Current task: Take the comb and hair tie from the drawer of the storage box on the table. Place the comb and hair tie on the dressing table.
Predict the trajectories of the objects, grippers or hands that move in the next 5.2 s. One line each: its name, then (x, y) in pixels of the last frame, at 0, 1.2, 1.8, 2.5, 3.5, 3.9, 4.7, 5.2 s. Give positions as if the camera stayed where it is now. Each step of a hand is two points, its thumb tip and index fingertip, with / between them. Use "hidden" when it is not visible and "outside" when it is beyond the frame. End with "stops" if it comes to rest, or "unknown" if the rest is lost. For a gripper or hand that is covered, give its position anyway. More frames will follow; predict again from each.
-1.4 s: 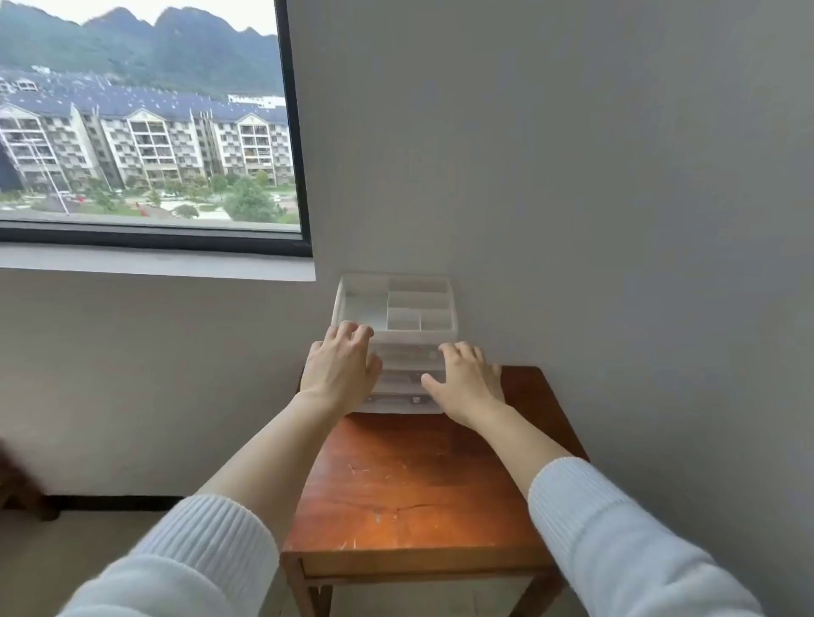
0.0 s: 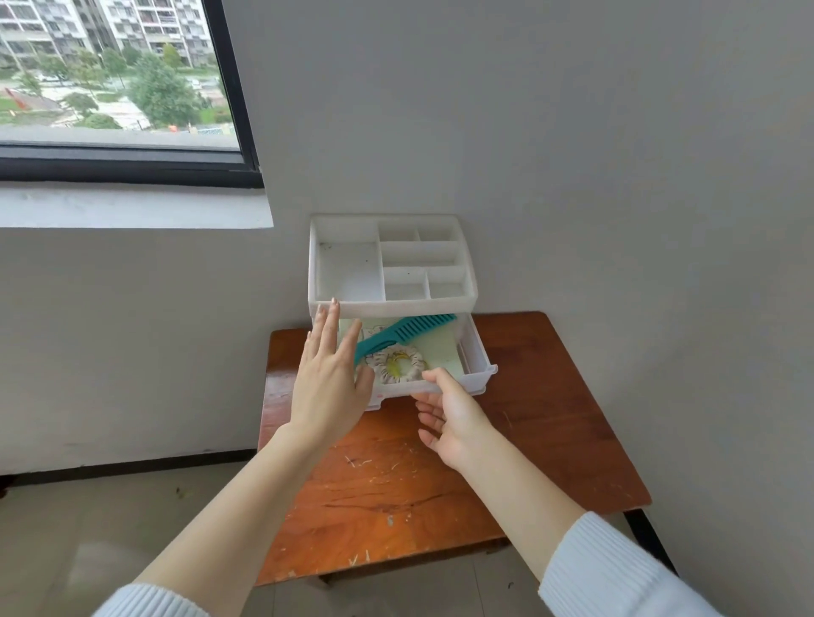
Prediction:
teal wide-tooth comb: (401, 332) (413, 334) (379, 340) outside hidden hidden hidden hidden
grey frilly hair tie: (396, 365) (402, 373) (432, 342) outside hidden hidden hidden hidden
yellow hair tie: (397, 364) (403, 374) (433, 343) outside hidden hidden hidden hidden
left hand: (364, 361)/(357, 316) (370, 358)/(368, 348) (362, 337)/(341, 363) outside unknown
right hand: (420, 376)/(411, 393) (419, 370)/(422, 357) (436, 340)/(436, 330) outside unknown

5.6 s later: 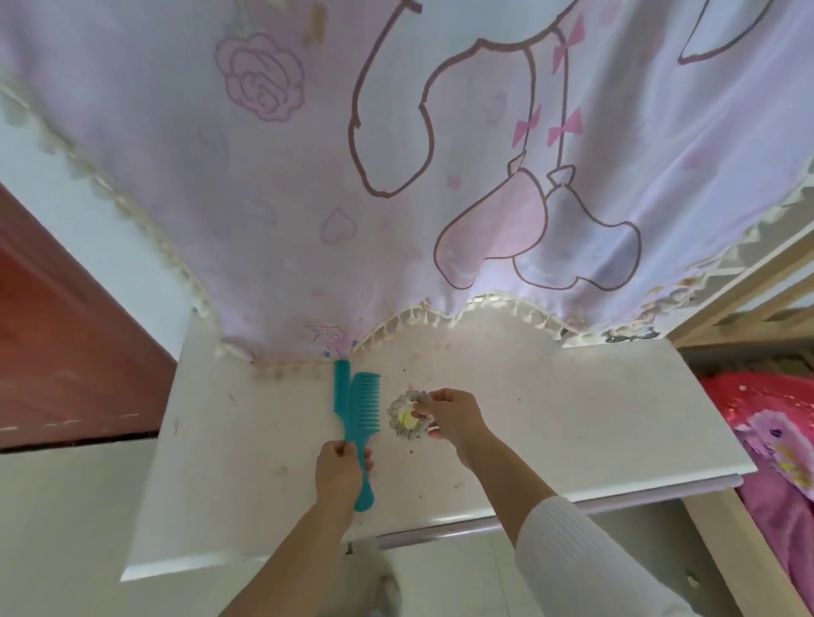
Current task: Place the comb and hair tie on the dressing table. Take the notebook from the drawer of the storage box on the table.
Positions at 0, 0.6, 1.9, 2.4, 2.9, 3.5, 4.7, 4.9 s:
teal rat-tail comb: (343, 410) (346, 421) (279, 602) hidden hidden hidden hidden hidden
grey frilly hair tie: (411, 415) (431, 408) (441, 615) hidden hidden hidden hidden hidden
left hand: (348, 448)/(359, 446) (344, 451)/(342, 450) outside unknown
right hand: (417, 410)/(419, 407) (442, 413)/(441, 411) outside unknown

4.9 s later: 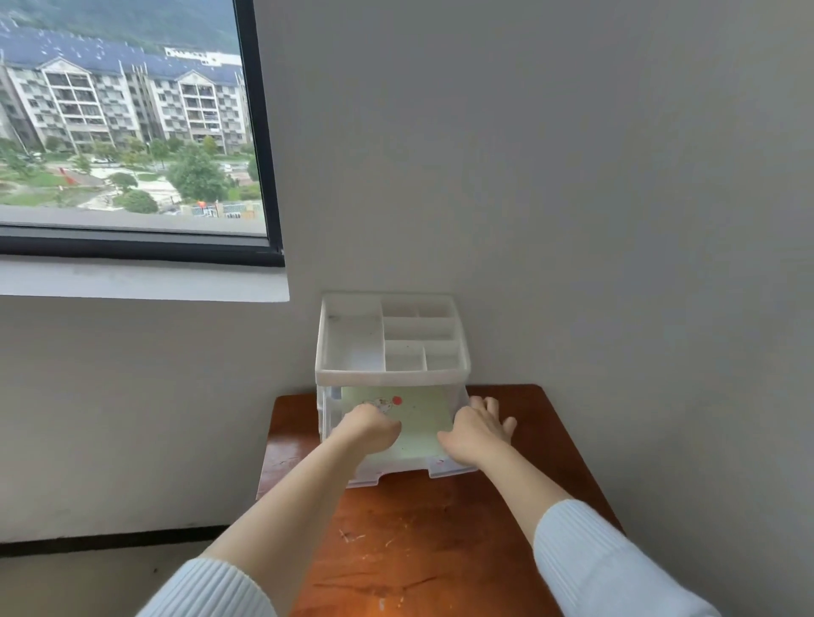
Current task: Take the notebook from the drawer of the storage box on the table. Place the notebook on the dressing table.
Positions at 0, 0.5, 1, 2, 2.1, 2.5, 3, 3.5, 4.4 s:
translucent plastic drawer: (401, 439) (401, 439) (401, 439) (397, 417) (392, 408) (392, 397) (392, 397) hidden hidden
light green notebook: (406, 424) (407, 424) (400, 411) (417, 466) (411, 452) (410, 442) outside hidden hidden
left hand: (388, 427)/(386, 433) (393, 400)/(389, 401) (350, 400)/(341, 384) (362, 467)/(368, 454) (361, 457)/(364, 445) (355, 447)/(359, 431) outside unknown
right hand: (442, 428)/(457, 417) (434, 415)/(455, 417) (443, 406)/(460, 415) (453, 468)/(444, 443) (450, 454)/(440, 431) (444, 431)/(429, 409) (331, 599)/(330, 595) unknown

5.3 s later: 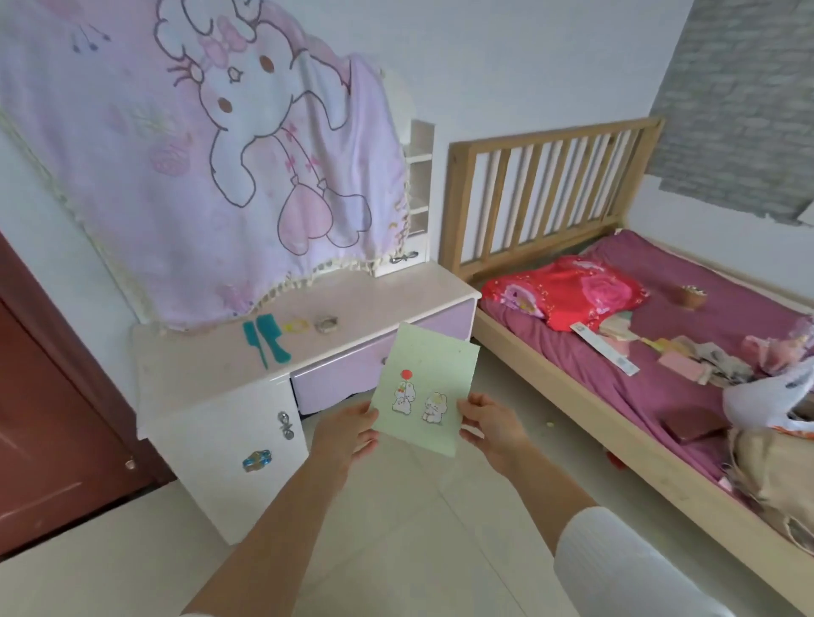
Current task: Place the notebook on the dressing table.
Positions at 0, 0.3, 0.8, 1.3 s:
light green notebook: (425, 388) (391, 335) (368, 292) (363, 299)
left hand: (379, 414)/(379, 405) (361, 360)/(362, 355) (356, 309)/(355, 311) (350, 317)/(358, 317)
right hand: (456, 406)/(452, 401) (418, 335)/(414, 333) (385, 294)/(385, 296) (382, 297)/(380, 299)

